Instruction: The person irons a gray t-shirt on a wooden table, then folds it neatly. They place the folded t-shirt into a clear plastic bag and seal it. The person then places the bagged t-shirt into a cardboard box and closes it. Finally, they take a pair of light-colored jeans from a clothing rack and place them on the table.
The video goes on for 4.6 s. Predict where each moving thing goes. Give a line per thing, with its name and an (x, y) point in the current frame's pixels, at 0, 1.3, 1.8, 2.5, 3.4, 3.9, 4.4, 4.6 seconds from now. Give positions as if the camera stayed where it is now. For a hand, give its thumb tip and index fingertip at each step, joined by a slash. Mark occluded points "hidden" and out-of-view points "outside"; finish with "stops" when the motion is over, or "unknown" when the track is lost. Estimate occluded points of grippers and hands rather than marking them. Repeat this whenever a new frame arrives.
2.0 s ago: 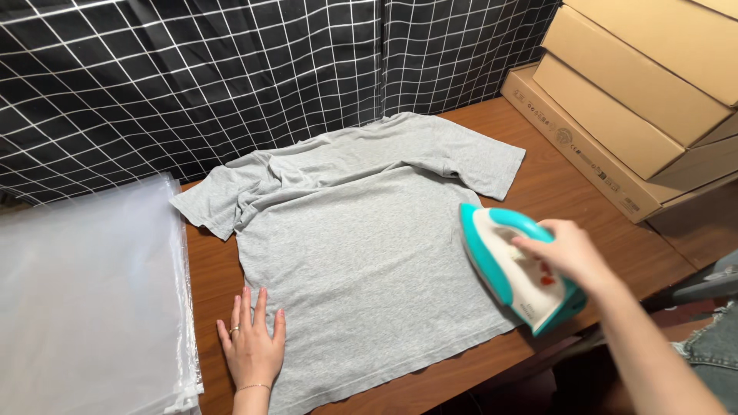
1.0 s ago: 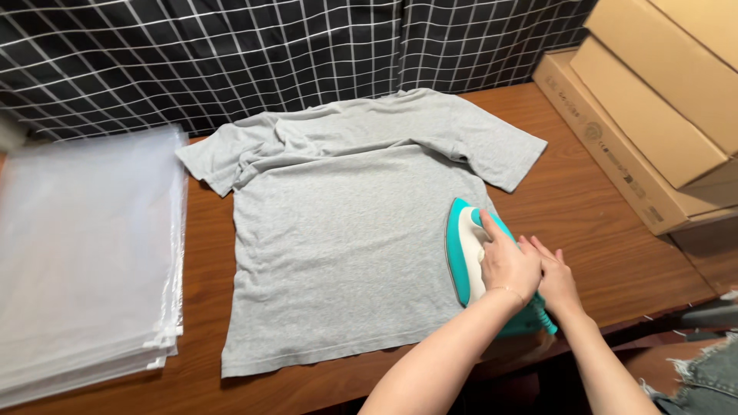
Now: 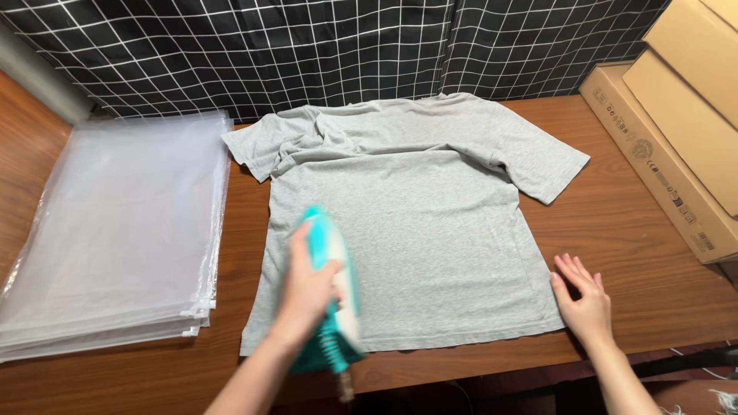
teal and white iron: (327, 288) (291, 300) (491, 279) (325, 297) (502, 290) (365, 295) (292, 308) (298, 308)
gray t-shirt: (398, 225) (398, 225) (398, 225) (398, 225) (398, 225) (398, 225) (398, 225) (371, 235)
left hand: (333, 265)/(308, 224) (282, 277)/(250, 248) (519, 259)/(495, 215) (321, 278)/(304, 239) (532, 278)/(517, 234) (365, 279)/(348, 238) (286, 291)/(259, 267) (295, 290)/(266, 265)
right hand: (550, 280)/(551, 261) (557, 293)/(552, 272) (554, 291)/(550, 271) (556, 290)/(553, 273) (552, 292)/(549, 273) (557, 292)/(554, 272) (523, 278)/(527, 257) (443, 291)/(453, 263)

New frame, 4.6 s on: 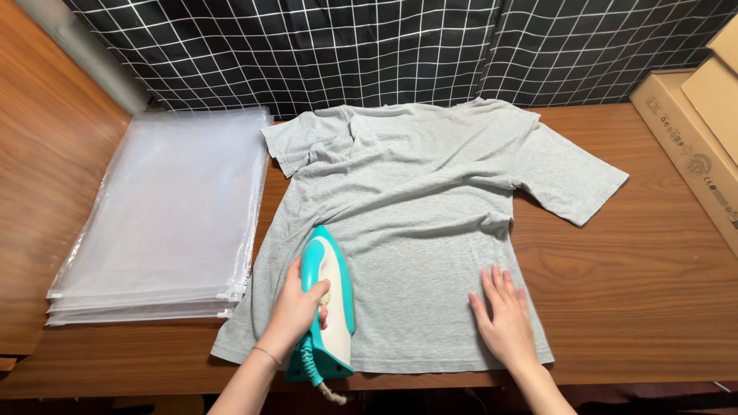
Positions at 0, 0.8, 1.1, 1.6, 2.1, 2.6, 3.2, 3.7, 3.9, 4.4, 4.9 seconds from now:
teal and white iron: (324, 302) (304, 296) (425, 252) (709, 236) outside (725, 244) stops
gray t-shirt: (399, 236) (438, 240) (441, 242) (441, 242) (441, 242) (431, 221) (435, 243) (443, 279) (448, 289) (466, 297) (414, 393)
left hand: (322, 284)/(296, 258) (329, 284)/(292, 251) (463, 306)/(411, 229) (396, 245)/(379, 215) (327, 231)/(302, 206) (338, 215)/(343, 211) (354, 279)/(341, 286) (358, 213)/(375, 201) (365, 205)/(391, 180) (365, 242)/(372, 236) (237, 335)/(250, 331)
right hand: (469, 299)/(480, 271) (533, 289)/(532, 286) (455, 279)/(438, 267) (679, 285)/(676, 257) (699, 277)/(714, 249) (666, 292)/(699, 302) (347, 230)/(357, 210) (334, 260)/(366, 258) (336, 310)/(347, 302) (453, 410)/(469, 379) outside

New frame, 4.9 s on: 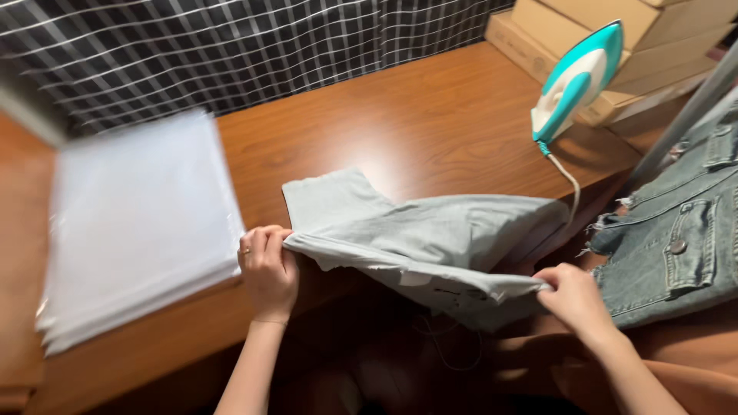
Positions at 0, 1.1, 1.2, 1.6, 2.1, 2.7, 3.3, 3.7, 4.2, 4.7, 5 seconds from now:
gray t-shirt: (427, 244) (383, 273) (379, 245) (383, 189) (368, 144) (371, 143) (388, 135) (392, 146) (395, 161) (398, 153) (387, 138)
left hand: (280, 245)/(289, 239) (222, 252)/(228, 267) (232, 212)/(243, 224) (272, 161)/(265, 174) (272, 124)/(263, 134) (244, 195)/(236, 194) (235, 197)/(217, 206) (227, 201)/(222, 217) (305, 112)/(302, 111) (319, 150)/(303, 138) (318, 149)/(302, 136)
right hand: (542, 295)/(529, 284) (552, 170)/(549, 163) (528, 132)/(526, 129) (458, 108)/(455, 107) (425, 85)/(427, 84) (469, 116)/(482, 102) (457, 87)/(469, 80) (482, 95)/(502, 72) (482, 106)/(505, 95) (481, 70)/(482, 67) (415, 115)/(406, 110)

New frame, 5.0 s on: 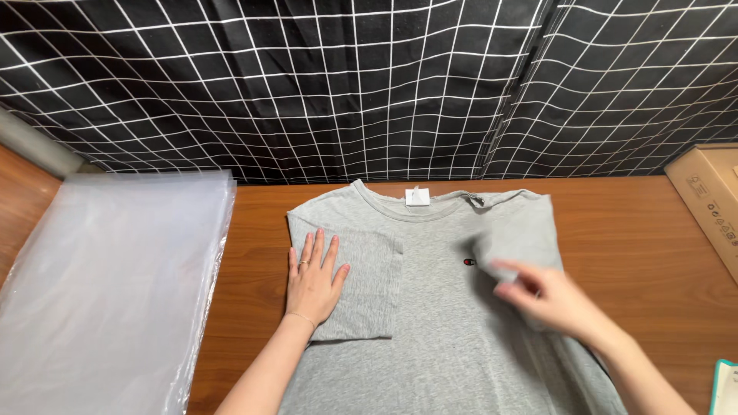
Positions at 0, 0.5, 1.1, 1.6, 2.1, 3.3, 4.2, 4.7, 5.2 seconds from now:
gray t-shirt: (438, 320) (431, 306) (447, 344) outside outside (435, 405) (427, 387) (418, 290) (424, 279)
left hand: (344, 269)/(332, 240) (302, 214)/(295, 229) (253, 310)/(255, 305) (318, 394)/(314, 366) (318, 392)/(291, 379) (264, 347)/(252, 350) (366, 334)/(356, 295) (358, 243)/(346, 215) (317, 225)/(307, 197)
right hand: (498, 294)/(488, 270) (525, 219)/(542, 222) (663, 306)/(629, 268) (613, 388)/(607, 359) (585, 365)/(641, 385) (588, 382)/(591, 388) (486, 324)/(504, 292) (453, 232)/(462, 209) (478, 206)/(488, 185)

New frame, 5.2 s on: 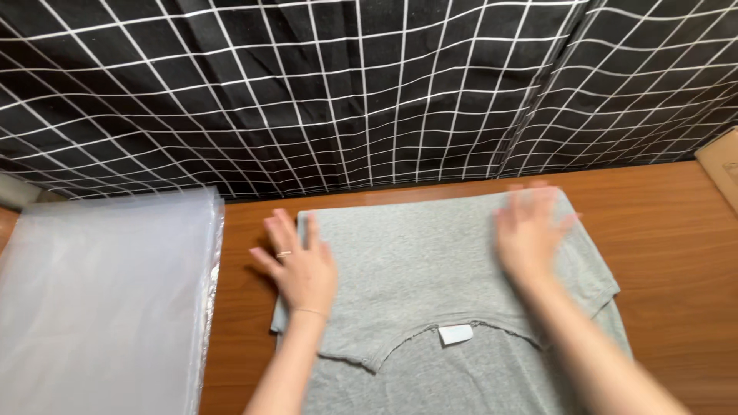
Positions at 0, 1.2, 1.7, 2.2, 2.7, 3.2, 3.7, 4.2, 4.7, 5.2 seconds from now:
gray t-shirt: (444, 300) (441, 296) (439, 376) (460, 385) (448, 386) (454, 391) (454, 391) (461, 390) (466, 387) (462, 413)
left hand: (321, 250)/(306, 219) (290, 196)/(284, 205) outside outside outside (414, 371)/(402, 323) (355, 359)/(324, 322) (322, 394)/(310, 350) (282, 396)/(316, 369) outside/(305, 388)
right hand: (498, 215)/(508, 191) (566, 194)/(579, 182) outside/(628, 391) (672, 408)/(673, 370) outside/(676, 380) (440, 356)/(442, 318) (554, 345)/(564, 315) (575, 410)/(568, 371) outside/(456, 405) outside

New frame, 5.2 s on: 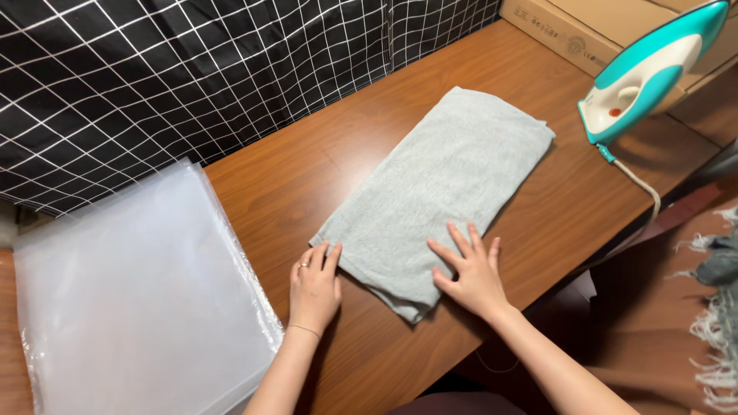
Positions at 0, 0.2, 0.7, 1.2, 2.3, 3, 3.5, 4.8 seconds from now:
gray t-shirt: (438, 198) (440, 203) (447, 208) (442, 216) (438, 266) (441, 253) (438, 219) (450, 213)
left hand: (329, 280)/(335, 249) (342, 299)/(350, 268) (342, 275)/(364, 254) (346, 288)/(358, 288) (368, 199)/(367, 216) (419, 291)/(405, 246) (422, 244)/(409, 213) (215, 356)/(210, 356)
right hand: (430, 276)/(425, 246) (458, 282)/(442, 258) (431, 330)/(437, 288) (479, 325)/(464, 287) (472, 201)/(477, 198) (455, 238)/(455, 210) (406, 229)/(402, 202) (409, 245)/(409, 218)

